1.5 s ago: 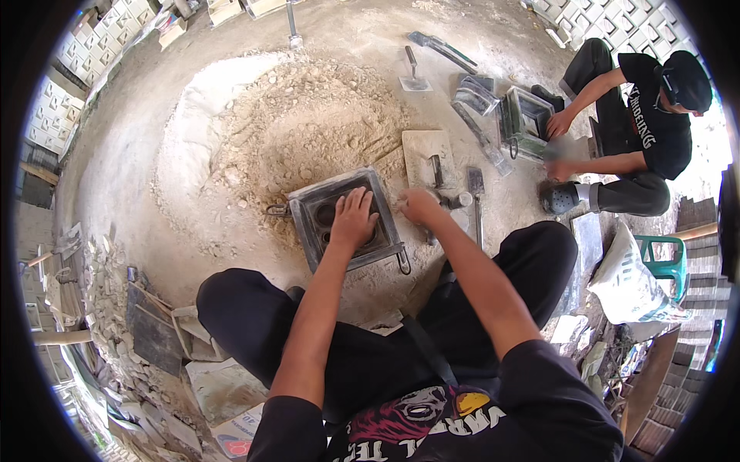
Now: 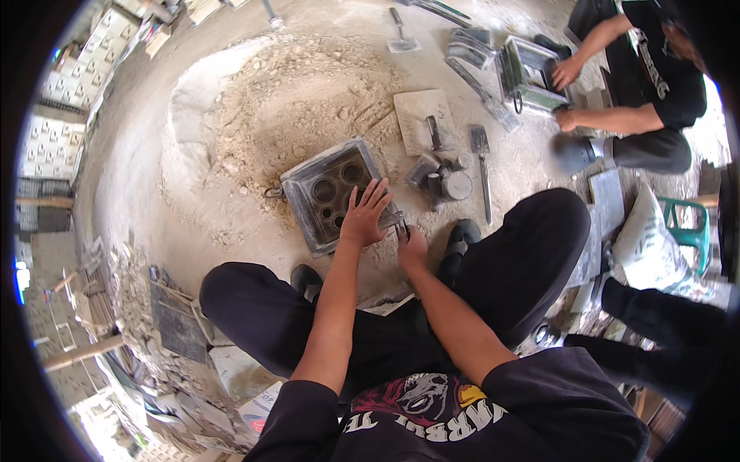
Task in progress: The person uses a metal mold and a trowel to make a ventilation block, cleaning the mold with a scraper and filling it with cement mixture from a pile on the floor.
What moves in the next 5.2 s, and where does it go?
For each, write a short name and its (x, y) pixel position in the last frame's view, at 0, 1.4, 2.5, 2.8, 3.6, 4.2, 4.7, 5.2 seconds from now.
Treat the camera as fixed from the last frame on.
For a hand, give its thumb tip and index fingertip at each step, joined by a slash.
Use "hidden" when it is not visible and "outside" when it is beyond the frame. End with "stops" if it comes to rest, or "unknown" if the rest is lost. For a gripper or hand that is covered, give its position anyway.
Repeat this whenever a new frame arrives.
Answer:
left hand: (385, 230)/(391, 195) (386, 230)/(392, 197) (389, 229)/(394, 197) (388, 230)/(393, 197) (390, 232)/(395, 199) (307, 199)/(285, 192) (315, 203)/(306, 203) (309, 209)/(303, 204)
right hand: (398, 234)/(408, 228) (403, 230)/(410, 229) (397, 235)/(408, 227) (394, 230)/(404, 229) (395, 232)/(408, 225) (411, 219)/(422, 205) (302, 168)/(314, 165) (294, 200)/(311, 171)

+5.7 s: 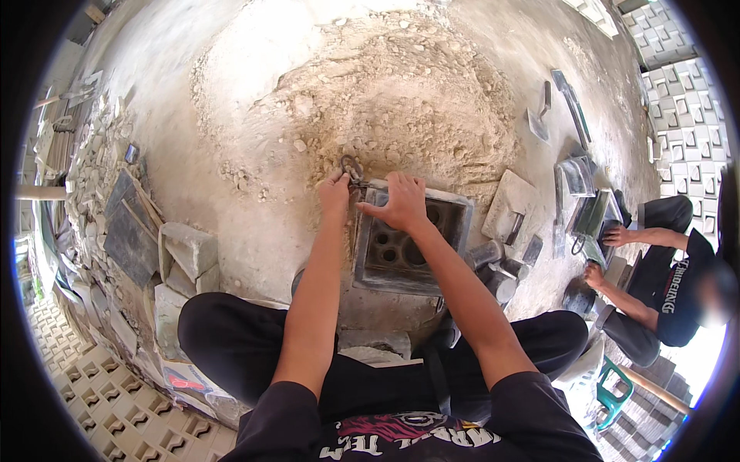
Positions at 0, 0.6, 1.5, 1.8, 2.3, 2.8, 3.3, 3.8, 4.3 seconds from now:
left hand: (347, 172)/(349, 167) (361, 158)/(366, 161) (369, 157)/(374, 163) (368, 157)/(368, 166) (382, 156)/(388, 165) (340, 159)/(350, 163) (365, 196)/(363, 206) (364, 189)/(368, 199) (363, 186)/(364, 199)
right hand: (360, 207)/(390, 184) (360, 206)/(387, 186) (362, 206)/(391, 183) (366, 208)/(391, 185) (365, 207)/(388, 177) (362, 215)/(387, 175) (384, 186)/(379, 173) (393, 181)/(381, 171) (357, 237)/(388, 173)

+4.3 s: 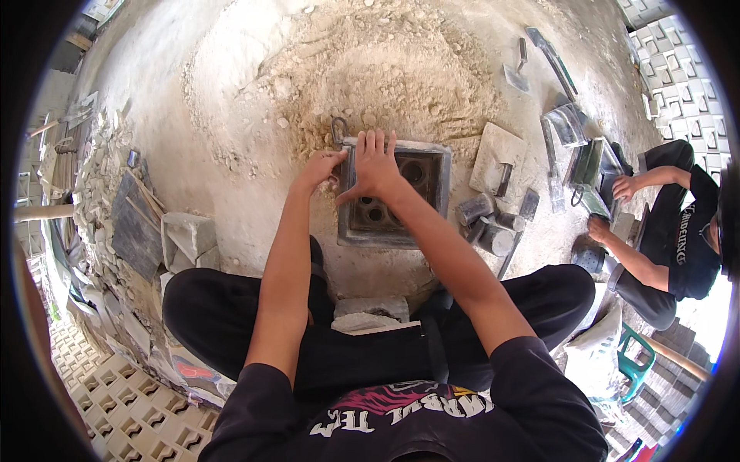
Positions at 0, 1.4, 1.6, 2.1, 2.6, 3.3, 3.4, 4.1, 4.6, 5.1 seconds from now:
left hand: (345, 151)/(348, 164) (374, 123)/(359, 126) (378, 124)/(368, 129) (361, 122)/(358, 125) (376, 114)/(373, 127) (362, 115)/(366, 125) (369, 119)/(367, 129) (376, 122)/(369, 132) (354, 120)/(359, 127) (370, 123)/(363, 132)
right hand: (342, 198)/(365, 134) (345, 184)/(368, 137) stops

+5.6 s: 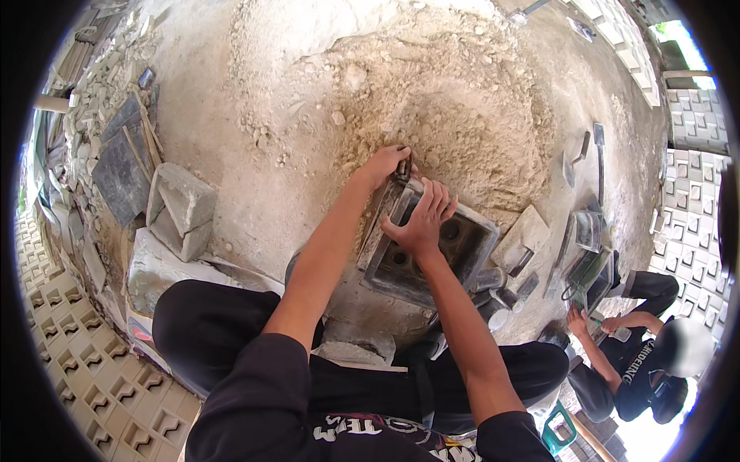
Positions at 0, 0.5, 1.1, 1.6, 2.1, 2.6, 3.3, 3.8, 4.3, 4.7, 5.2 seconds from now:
left hand: (415, 145)/(417, 160) (434, 159)/(415, 166) (431, 157)/(420, 161) (416, 143)/(423, 154) (423, 163)/(413, 157) (428, 152)/(425, 161) (422, 148)/(425, 163) (435, 142)/(422, 166) (431, 152)/(423, 164) (428, 149)/(427, 164) (433, 144)/(417, 165)

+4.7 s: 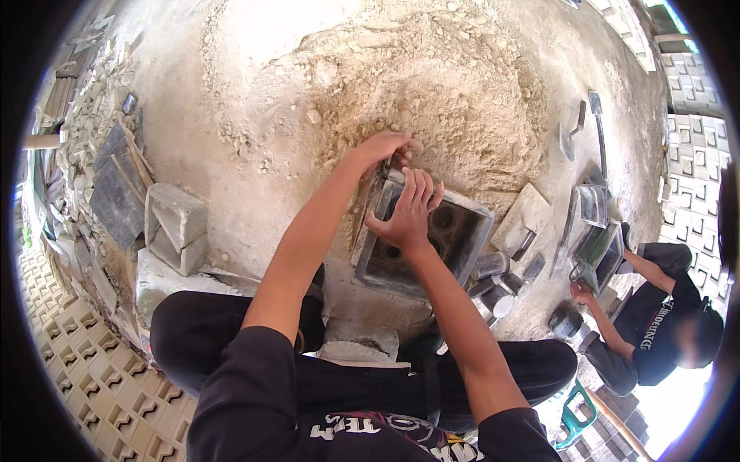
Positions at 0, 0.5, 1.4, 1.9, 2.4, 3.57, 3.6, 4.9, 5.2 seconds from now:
square metal block mold with loop clamps: (423, 234) (423, 237) (424, 239) (423, 241) (406, 214) stops
left hand: (411, 137)/(413, 152) (415, 131)/(401, 155) (417, 128)/(401, 155) (446, 158)/(428, 136) (427, 289)/(456, 271) (431, 289)/(453, 277) (431, 290)/(453, 277) (433, 292)/(454, 279) (439, 296)/(457, 281)
right hand: (371, 213)/(408, 170) (369, 214)/(408, 171) (369, 214)/(406, 172) (500, 259)/(507, 249) (420, 287)/(431, 282) (414, 277)/(415, 277) stops

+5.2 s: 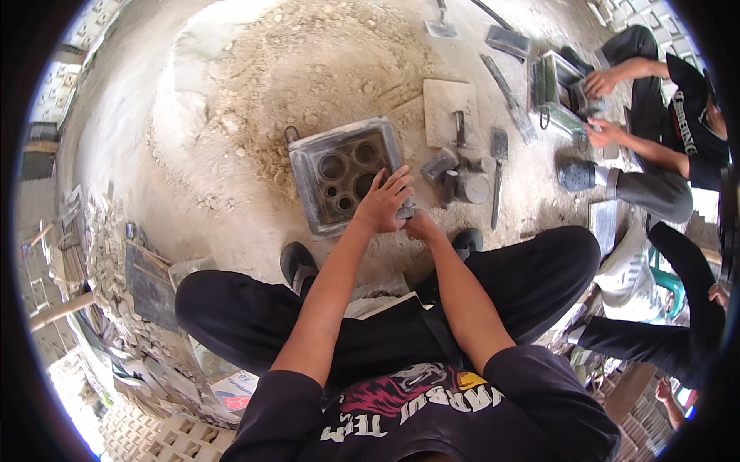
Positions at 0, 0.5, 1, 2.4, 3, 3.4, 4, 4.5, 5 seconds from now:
square metal block mold with loop clamps: (348, 177) (358, 174) (356, 183) (361, 182) (360, 179) (362, 182) (361, 186) (357, 178) (355, 175)
left hand: (409, 217)/(413, 193) (303, 119)/(290, 123) (313, 117)/(308, 129) (300, 113)/(308, 134) (301, 110)/(303, 134) (310, 116)/(311, 135) (312, 140)/(310, 134) (295, 161)/(298, 161) (303, 194)/(316, 206)
right hand: (397, 224)/(399, 221) (394, 140)/(403, 144) (394, 144)/(401, 154) (396, 149)/(406, 157) (393, 148)/(406, 155) (391, 149)/(403, 156) (386, 149)/(403, 156) (389, 145)/(400, 145) (416, 178)/(415, 192)

